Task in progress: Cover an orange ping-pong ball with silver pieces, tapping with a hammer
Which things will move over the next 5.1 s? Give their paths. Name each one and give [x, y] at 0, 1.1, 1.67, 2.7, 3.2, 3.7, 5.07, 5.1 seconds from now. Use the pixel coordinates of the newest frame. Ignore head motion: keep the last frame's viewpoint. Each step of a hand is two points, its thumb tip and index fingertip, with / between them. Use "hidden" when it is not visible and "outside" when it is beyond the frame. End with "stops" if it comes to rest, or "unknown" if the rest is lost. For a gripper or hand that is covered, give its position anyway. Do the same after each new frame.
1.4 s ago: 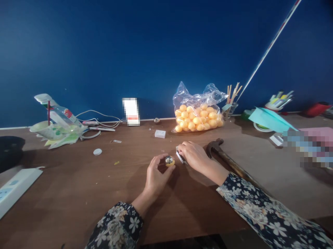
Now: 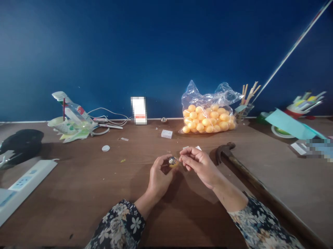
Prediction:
right hand: [182, 157]/[182, 156] [181, 162]/[182, 166] [181, 163]/[181, 165] [181, 162]/[181, 166] stops

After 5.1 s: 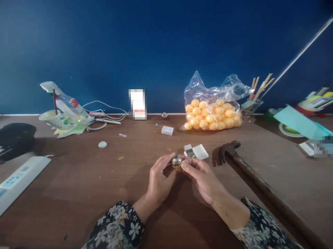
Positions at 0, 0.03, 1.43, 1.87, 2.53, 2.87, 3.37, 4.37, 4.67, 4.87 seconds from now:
orange ball partly covered with silver tacks: [176, 163] [176, 163] [177, 162] [177, 161] [171, 160] [170, 160] [172, 160] [171, 160] [170, 161] [171, 158]
claw hammer with wooden handle: [255, 181] [255, 181] [255, 181] [255, 181] [251, 176] [266, 187] [230, 211] [226, 204] [218, 210] [241, 205]
left hand: [175, 169]/[176, 155] [175, 169]/[176, 155] [178, 168]/[177, 155] [179, 168]/[175, 154] [176, 164]/[169, 153] [176, 164]/[169, 153] [178, 166]/[171, 154] [177, 164]/[171, 153] [175, 163]/[170, 152] [172, 162]/[168, 149]
right hand: [183, 164]/[184, 169] [183, 164]/[184, 168] [182, 161]/[185, 160] [184, 159]/[184, 157] [238, 165]/[236, 157] [247, 163]/[246, 165] [206, 189]/[197, 170] [205, 182]/[197, 163] [202, 184]/[194, 167] [217, 177]/[207, 163]

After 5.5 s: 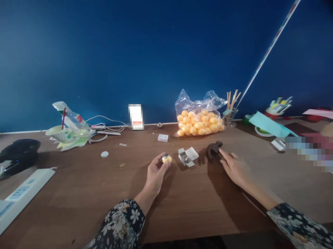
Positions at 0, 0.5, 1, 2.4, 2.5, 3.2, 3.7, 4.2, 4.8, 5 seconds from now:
right hand: [223, 159]/[220, 150] [217, 153]/[214, 149] [188, 153]/[186, 156] [187, 155]/[187, 159] [186, 155]/[186, 159] [186, 156]/[185, 158] [185, 157]/[184, 158] [184, 156]/[185, 158] [188, 149]/[186, 150] [184, 147]/[183, 146]

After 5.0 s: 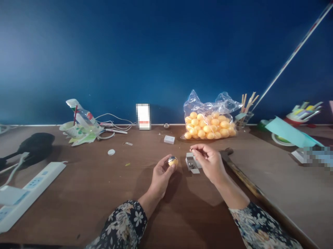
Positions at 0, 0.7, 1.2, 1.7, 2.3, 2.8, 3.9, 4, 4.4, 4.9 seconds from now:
silver thumbtack: [191, 150] [178, 162] [178, 163] [178, 163] hidden hidden hidden hidden hidden hidden
right hand: [192, 151]/[191, 150] [180, 163]/[181, 164] stops

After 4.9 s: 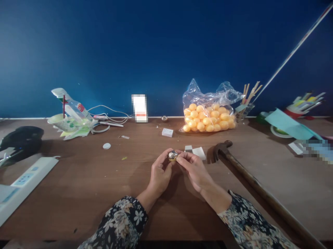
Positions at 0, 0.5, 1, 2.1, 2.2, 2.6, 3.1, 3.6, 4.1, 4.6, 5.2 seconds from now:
claw hammer with wooden handle: [248, 178] [248, 178] [248, 178] [249, 180] [250, 181] [257, 190] [227, 200] [215, 198] [219, 197] [222, 199] [217, 200]
left hand: [174, 162]/[172, 151] [175, 161]/[171, 149] [172, 158]/[171, 150] [176, 160]/[170, 149] [176, 160]/[170, 148] [176, 161]/[170, 149] [180, 165]/[172, 153] stops
right hand: [177, 158]/[179, 160] [177, 156]/[181, 157] [176, 156]/[179, 157] [230, 161]/[229, 156] [234, 164]/[233, 157] [240, 166]/[236, 158] [213, 188]/[211, 194] [205, 186]/[205, 190] [204, 184]/[203, 186] [206, 186]/[207, 193] [203, 188]/[202, 190]

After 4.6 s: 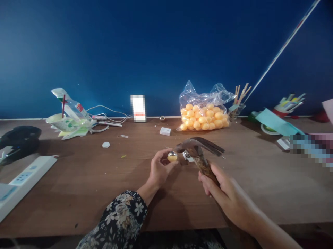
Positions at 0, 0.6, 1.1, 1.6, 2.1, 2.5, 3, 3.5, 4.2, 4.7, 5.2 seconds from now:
claw hammer with wooden handle: [215, 185] [211, 187] [207, 185] [208, 186] [244, 170] [241, 173] [240, 172] [241, 167] stops
silver thumbtack: hidden hidden hidden hidden hidden hidden hidden hidden hidden [186, 147] [174, 151]
left hand: [179, 163]/[172, 151] [178, 163]/[172, 153] [177, 163]/[172, 154] [178, 163]/[172, 154] [174, 158]/[167, 149] [174, 159]/[168, 149] [174, 159]/[168, 149] [175, 159]/[168, 150] [176, 159]/[169, 150] [175, 158]/[168, 149] [171, 155]/[165, 146]
right hand: [201, 176]/[203, 183] [198, 178]/[198, 180] [196, 177]/[192, 175] [196, 178]/[192, 176] [232, 156]/[229, 148] [232, 159]/[231, 154] [230, 160]/[229, 155] [190, 151]/[188, 154] [188, 150]/[188, 153] [186, 149]/[186, 149] [177, 150]/[175, 150]

